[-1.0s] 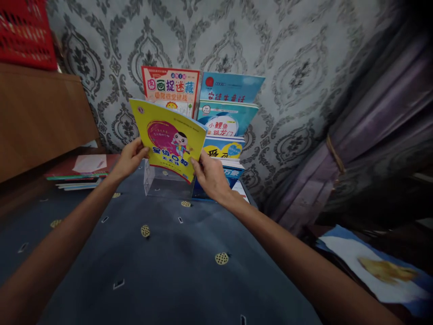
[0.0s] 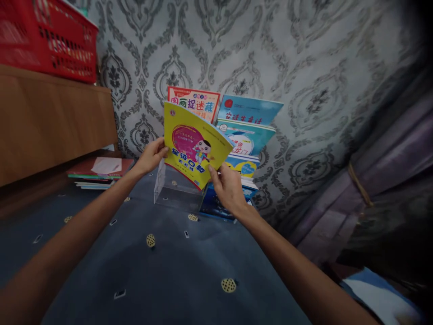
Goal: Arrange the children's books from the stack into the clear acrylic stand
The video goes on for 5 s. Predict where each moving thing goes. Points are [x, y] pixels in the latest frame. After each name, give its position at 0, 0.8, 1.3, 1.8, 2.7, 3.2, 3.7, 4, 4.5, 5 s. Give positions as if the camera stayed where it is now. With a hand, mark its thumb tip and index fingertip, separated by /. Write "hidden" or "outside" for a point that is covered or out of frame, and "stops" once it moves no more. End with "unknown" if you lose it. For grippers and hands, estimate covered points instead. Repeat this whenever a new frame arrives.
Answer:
yellow math workbook: [194, 147] [191, 131] [180, 114] [183, 106] [187, 103] [187, 104] [189, 106] [191, 106] [193, 107] [194, 116]
left hand: [171, 150]/[174, 144] [169, 138]/[173, 133] [163, 124]/[162, 119] [164, 116]/[165, 111] [167, 119]/[168, 112] [168, 117]/[169, 112] [173, 105]/[178, 110] [177, 103]/[181, 111] [180, 104]/[182, 112] [184, 112]/[182, 119]
right hand: [208, 166]/[205, 167] [210, 147]/[206, 142] [208, 126]/[200, 119] [212, 119]/[204, 112] [215, 116]/[208, 107] [212, 116]/[206, 105] unknown

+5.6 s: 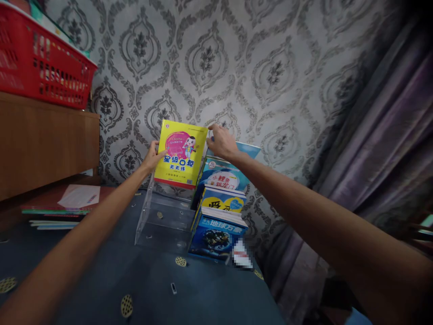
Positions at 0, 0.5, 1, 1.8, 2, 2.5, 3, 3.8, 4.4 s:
left hand: [170, 151]/[163, 145] [168, 148]/[169, 146] [167, 146]/[171, 144] [165, 145]/[172, 149] [163, 144]/[171, 151] [159, 142]/[166, 150] [163, 143]/[169, 149] [167, 147]/[170, 149] [167, 146]/[169, 148]
right hand: [209, 139]/[207, 129] [205, 137]/[204, 131] [206, 138]/[202, 140] [211, 139]/[206, 143] [211, 139]/[204, 139] [209, 135]/[205, 133] [211, 136]/[206, 135] [215, 135]/[207, 135] [221, 134]/[213, 133]

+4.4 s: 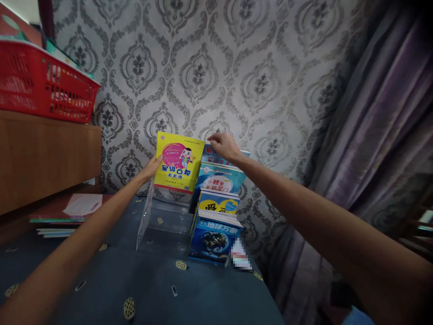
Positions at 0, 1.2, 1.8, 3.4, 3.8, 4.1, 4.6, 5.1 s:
reddish-brown picture puzzle book: [76, 206] [76, 206] [76, 206] [76, 206] [81, 207] [82, 209] [81, 219] [82, 209]
left hand: [165, 154]/[167, 156] [154, 158]/[155, 164] [158, 158]/[163, 167] [115, 211]/[106, 205] [109, 214]/[106, 210] [103, 219]/[106, 214] [72, 243]/[87, 225] [76, 221]/[78, 219]
right hand: [212, 142]/[206, 141] [195, 181]/[189, 179] [188, 240]/[180, 239] outside outside outside outside outside

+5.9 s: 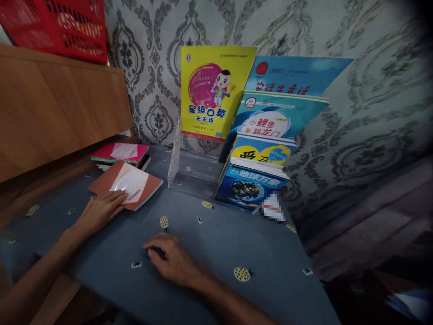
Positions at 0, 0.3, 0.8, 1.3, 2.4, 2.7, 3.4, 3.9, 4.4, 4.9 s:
reddish-brown picture puzzle book: [127, 185] [129, 192] [133, 201] [155, 215] [190, 233] stops
left hand: [125, 205]/[128, 199] [122, 194]/[122, 189] [118, 197]/[117, 190] [139, 209]/[138, 200] [180, 206]/[183, 203] [180, 206]/[182, 203] [180, 206]/[183, 202] [187, 228]/[190, 219] [185, 228]/[190, 216] [150, 245]/[160, 236]
right hand: [148, 252]/[139, 251] [149, 252]/[139, 250] [150, 249]/[141, 248] [160, 250]/[152, 247] [200, 233]/[194, 224] [176, 228]/[176, 211] [204, 236]/[207, 215] [204, 236]/[207, 216] [204, 237]/[205, 219] [204, 237]/[205, 220]

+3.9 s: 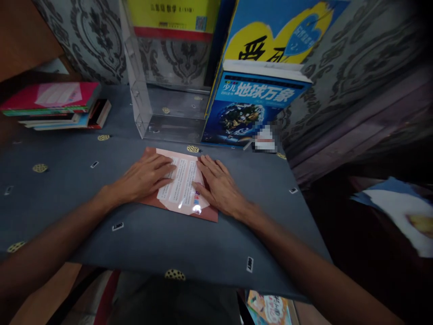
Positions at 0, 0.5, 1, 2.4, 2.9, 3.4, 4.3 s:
reddish-brown picture puzzle book: [177, 182] [178, 184] [176, 183] [178, 180] [180, 167] [180, 157] [182, 185]
left hand: [171, 179]/[175, 169] [169, 178]/[174, 166] [127, 206]/[138, 194] [147, 199]/[163, 196] [144, 185]/[158, 181] [135, 168]/[146, 166] [155, 173]/[149, 176]
right hand: [192, 182]/[194, 161] [193, 183]/[192, 164] [193, 183]/[193, 165] [200, 187]/[196, 193] [232, 153]/[212, 167] [217, 165]/[216, 157] [221, 164]/[212, 173]

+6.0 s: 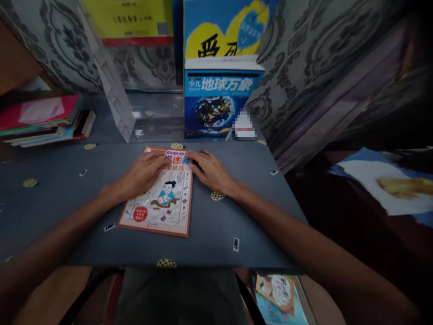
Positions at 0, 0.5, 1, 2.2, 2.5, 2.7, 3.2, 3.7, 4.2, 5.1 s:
reddish-brown picture puzzle book: [161, 190] [160, 188] [160, 189] [160, 190] [160, 190] [161, 189] [161, 189] [160, 188] [155, 181] [155, 182]
left hand: [160, 168]/[170, 163] [160, 237]/[188, 248] [148, 173]/[157, 167] [181, 153]/[189, 152] [181, 153]/[189, 148] [180, 149]/[186, 145] [185, 151]/[194, 150] [184, 163]/[192, 155] [175, 165]/[183, 160] [165, 239]/[187, 234]
right hand: [189, 164]/[180, 158] [187, 167]/[180, 159] [119, 262]/[114, 252] [202, 151]/[194, 142] [204, 150]/[195, 141] [203, 151]/[195, 140] [204, 151]/[197, 140] [194, 162]/[187, 157] [187, 167]/[177, 156] [188, 170]/[177, 162]

